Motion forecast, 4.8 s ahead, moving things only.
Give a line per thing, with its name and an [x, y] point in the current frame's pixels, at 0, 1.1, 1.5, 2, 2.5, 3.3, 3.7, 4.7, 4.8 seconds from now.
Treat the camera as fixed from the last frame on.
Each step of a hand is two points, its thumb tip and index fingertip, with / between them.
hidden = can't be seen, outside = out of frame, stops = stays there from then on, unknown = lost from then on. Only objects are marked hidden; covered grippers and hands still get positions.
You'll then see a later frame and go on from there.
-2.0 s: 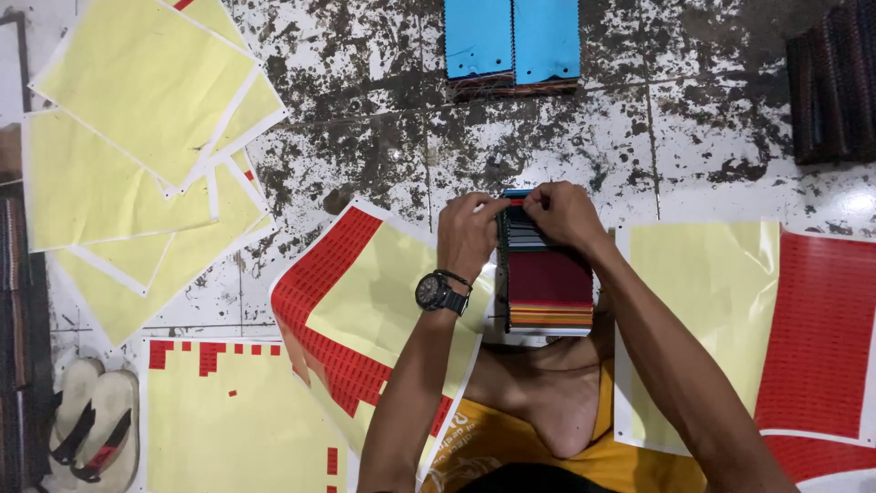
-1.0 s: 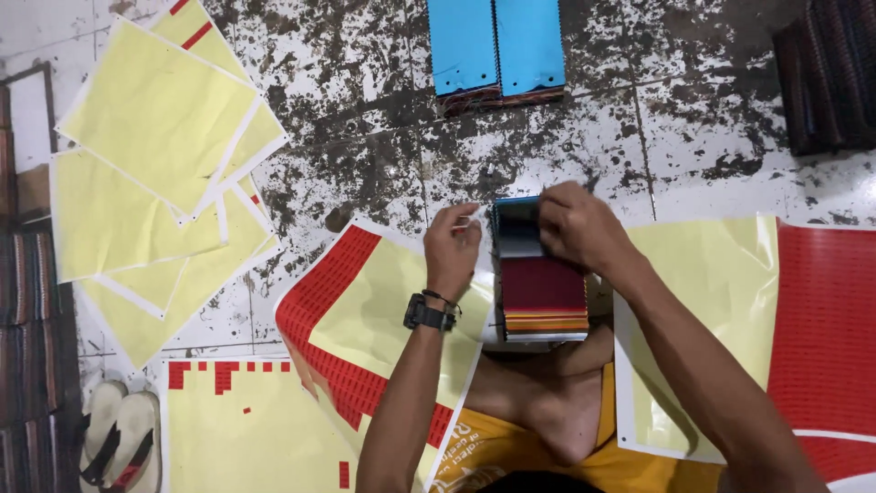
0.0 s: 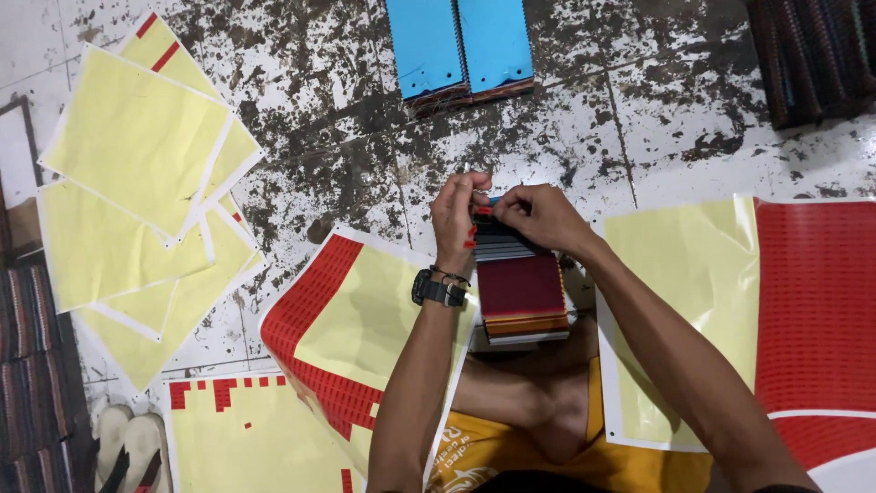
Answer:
small red sticker: [472, 230] hidden hidden hidden hidden hidden hidden [494, 212] [494, 212]
left hand: [466, 178]/[485, 177] [445, 216]/[451, 206] [467, 226]/[486, 219] [474, 228]/[491, 214] [469, 234]/[482, 218] [478, 180]/[496, 165] [490, 178]/[509, 170] [447, 190]/[452, 180] [445, 197]/[451, 188]
right hand: [501, 218]/[500, 216] [503, 215]/[504, 219] [515, 216]/[517, 216] [515, 208]/[515, 190] [521, 198]/[524, 200] [499, 238]/[494, 234] [500, 232]/[498, 232] [509, 222]/[506, 223] [508, 218]/[508, 219]

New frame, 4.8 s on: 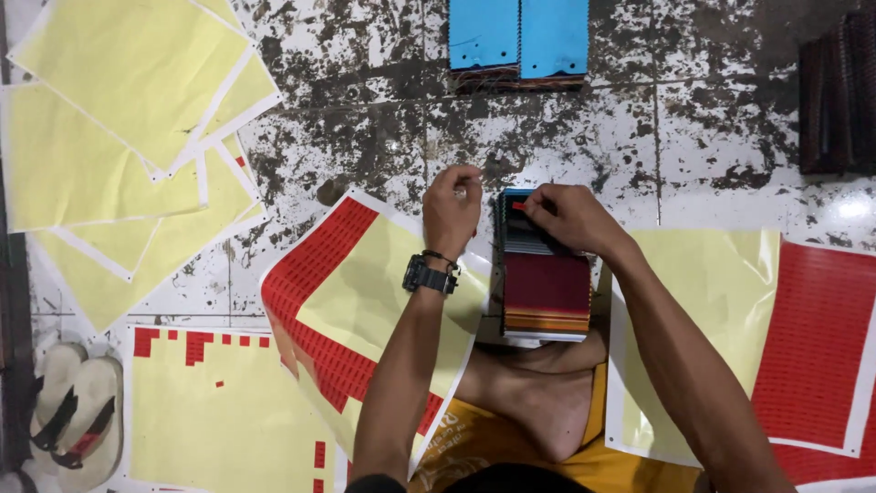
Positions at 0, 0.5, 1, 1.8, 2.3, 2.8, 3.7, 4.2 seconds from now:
small red sticker: hidden hidden hidden hidden hidden [477, 231] [526, 216] [525, 216]
left hand: [472, 183]/[479, 174] [484, 211]/[494, 203] [496, 213]/[509, 202] [488, 221]/[505, 201] [481, 212]/[489, 207] [499, 173]/[504, 166] [521, 149]/[544, 161] [514, 151]/[530, 165]
right hand: [532, 214]/[530, 215] [531, 208]/[533, 205] [532, 206]/[534, 199] [541, 197]/[536, 183] [541, 198]/[542, 197] [537, 240]/[538, 233] [535, 223]/[529, 225] [532, 225]/[527, 228]

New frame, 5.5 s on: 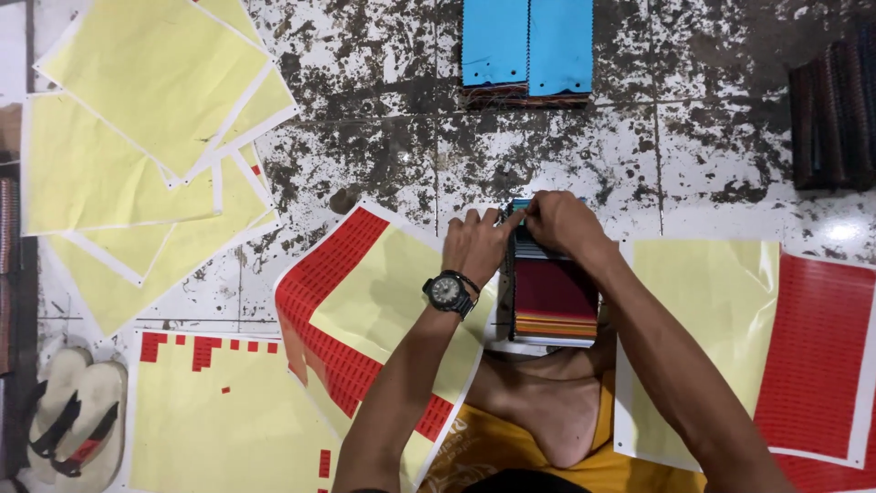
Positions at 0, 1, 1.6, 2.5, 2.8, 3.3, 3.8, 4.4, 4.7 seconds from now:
blue-covered fabric swatch book: [554, 275] [547, 271] [546, 270] [542, 255] [545, 258] [542, 254] [542, 256] [543, 264] [539, 270]
left hand: [498, 225]/[520, 211] [511, 216]/[513, 201] [504, 215]/[514, 200] [530, 220]/[528, 207] [521, 221]/[522, 192] [504, 233]/[517, 178] [510, 192]/[509, 183] [537, 234]/[549, 230] [535, 249]/[549, 239]
right hand: [533, 222]/[534, 218] [544, 212]/[544, 206] [545, 208]/[544, 206] [547, 244]/[542, 219] [548, 245]/[524, 187] [545, 208]/[536, 183] [545, 218]/[542, 199] [530, 367]/[526, 347] [554, 319]/[532, 319]

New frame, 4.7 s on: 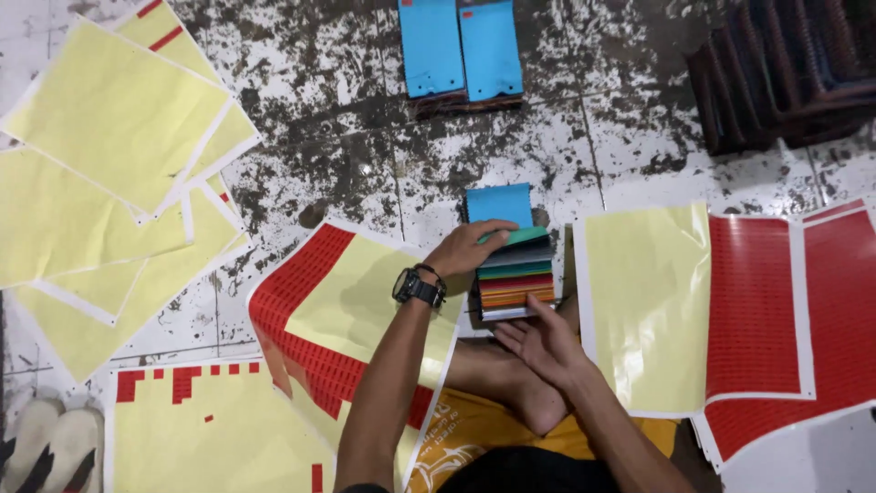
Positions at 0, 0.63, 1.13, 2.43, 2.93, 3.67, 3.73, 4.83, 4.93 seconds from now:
blue-covered fabric swatch book: [512, 256] [508, 257] [508, 249] [559, 209] [547, 63] [492, 43] [492, 43] [475, 22] [475, 22]
left hand: [506, 235]/[517, 227] [505, 236]/[518, 227] [477, 207]/[484, 191] [530, 262]/[508, 231] [517, 127]/[515, 125] [482, 93]/[469, 122] [484, 98]/[469, 123] [469, 237]/[437, 216] [474, 237]/[449, 213]
right hand: [532, 297]/[513, 305] [543, 309]/[528, 310] [530, 254]/[531, 226] [593, 216]/[583, 191] [587, 39]/[582, 40] [506, 6]/[499, 27] [503, 5]/[498, 20] [487, 227]/[518, 198] [488, 226]/[518, 199]

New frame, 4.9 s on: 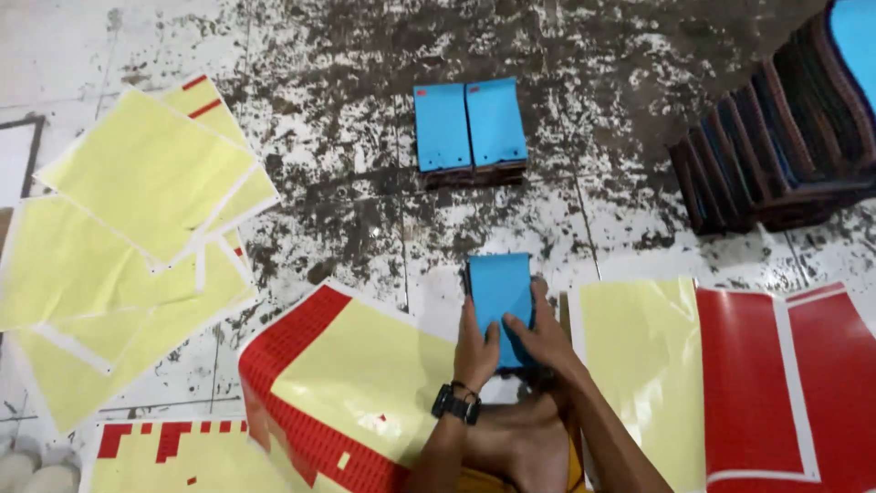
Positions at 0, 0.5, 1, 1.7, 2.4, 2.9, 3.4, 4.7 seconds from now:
blue-covered fabric swatch book: [858, 44] [858, 44] [858, 44] [856, 56] [657, 274] [501, 331] [495, 326] [486, 325]
blue-covered fabric swatch book: hidden hidden hidden hidden outside hidden hidden [841, 125]
left hand: [493, 320]/[468, 297] [490, 337]/[460, 303] [721, 233]/[721, 216] [847, 96]/[766, 89] [639, 333]/[614, 279] [498, 382]/[476, 349] [484, 373]/[462, 348] [746, 243]/[724, 215]
right hand: [507, 310]/[534, 284] [507, 333]/[532, 292] outside outside [683, 207]/[675, 220] [506, 274]/[503, 281] [505, 272]/[502, 277] outside

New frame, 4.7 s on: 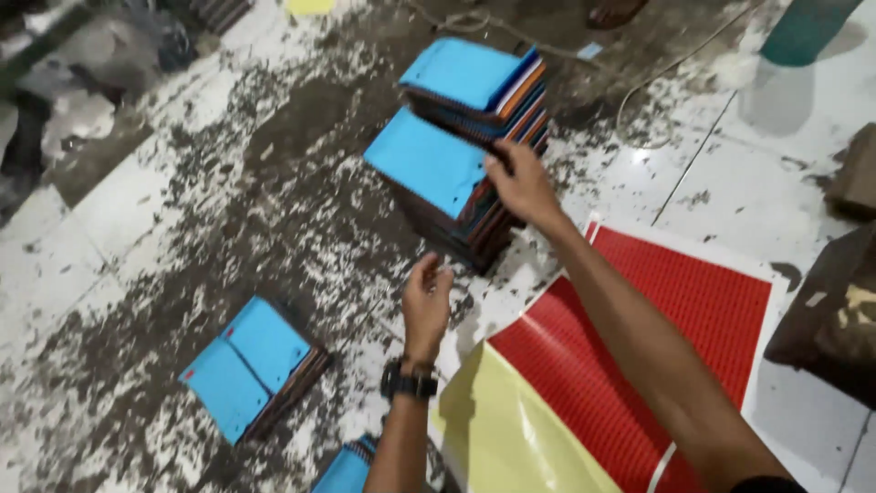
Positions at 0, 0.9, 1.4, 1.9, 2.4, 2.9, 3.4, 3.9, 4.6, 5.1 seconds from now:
blue-covered fabric swatch book: [431, 162] [448, 276] [385, 468] [353, 481] [343, 489] [353, 490] outside [351, 490] stops
blue-covered fabric swatch book: hidden [441, 163] [441, 163] [441, 163] [441, 163] [441, 163] [441, 163] [441, 163] [450, 174] [477, 333]
left hand: [448, 272]/[433, 255] [427, 322]/[409, 307] outside outside outside outside outside [394, 448]/[381, 422] [456, 217]/[436, 227] [479, 403]/[447, 360]
right hand: [484, 164]/[492, 148] [472, 224]/[454, 243] [381, 409]/[382, 398] [355, 415]/[365, 415] [351, 410]/[355, 416] [361, 421]/[364, 414] [352, 458]/[353, 415] [480, 243]/[489, 225] [524, 211]/[524, 213] [478, 278]/[469, 287]

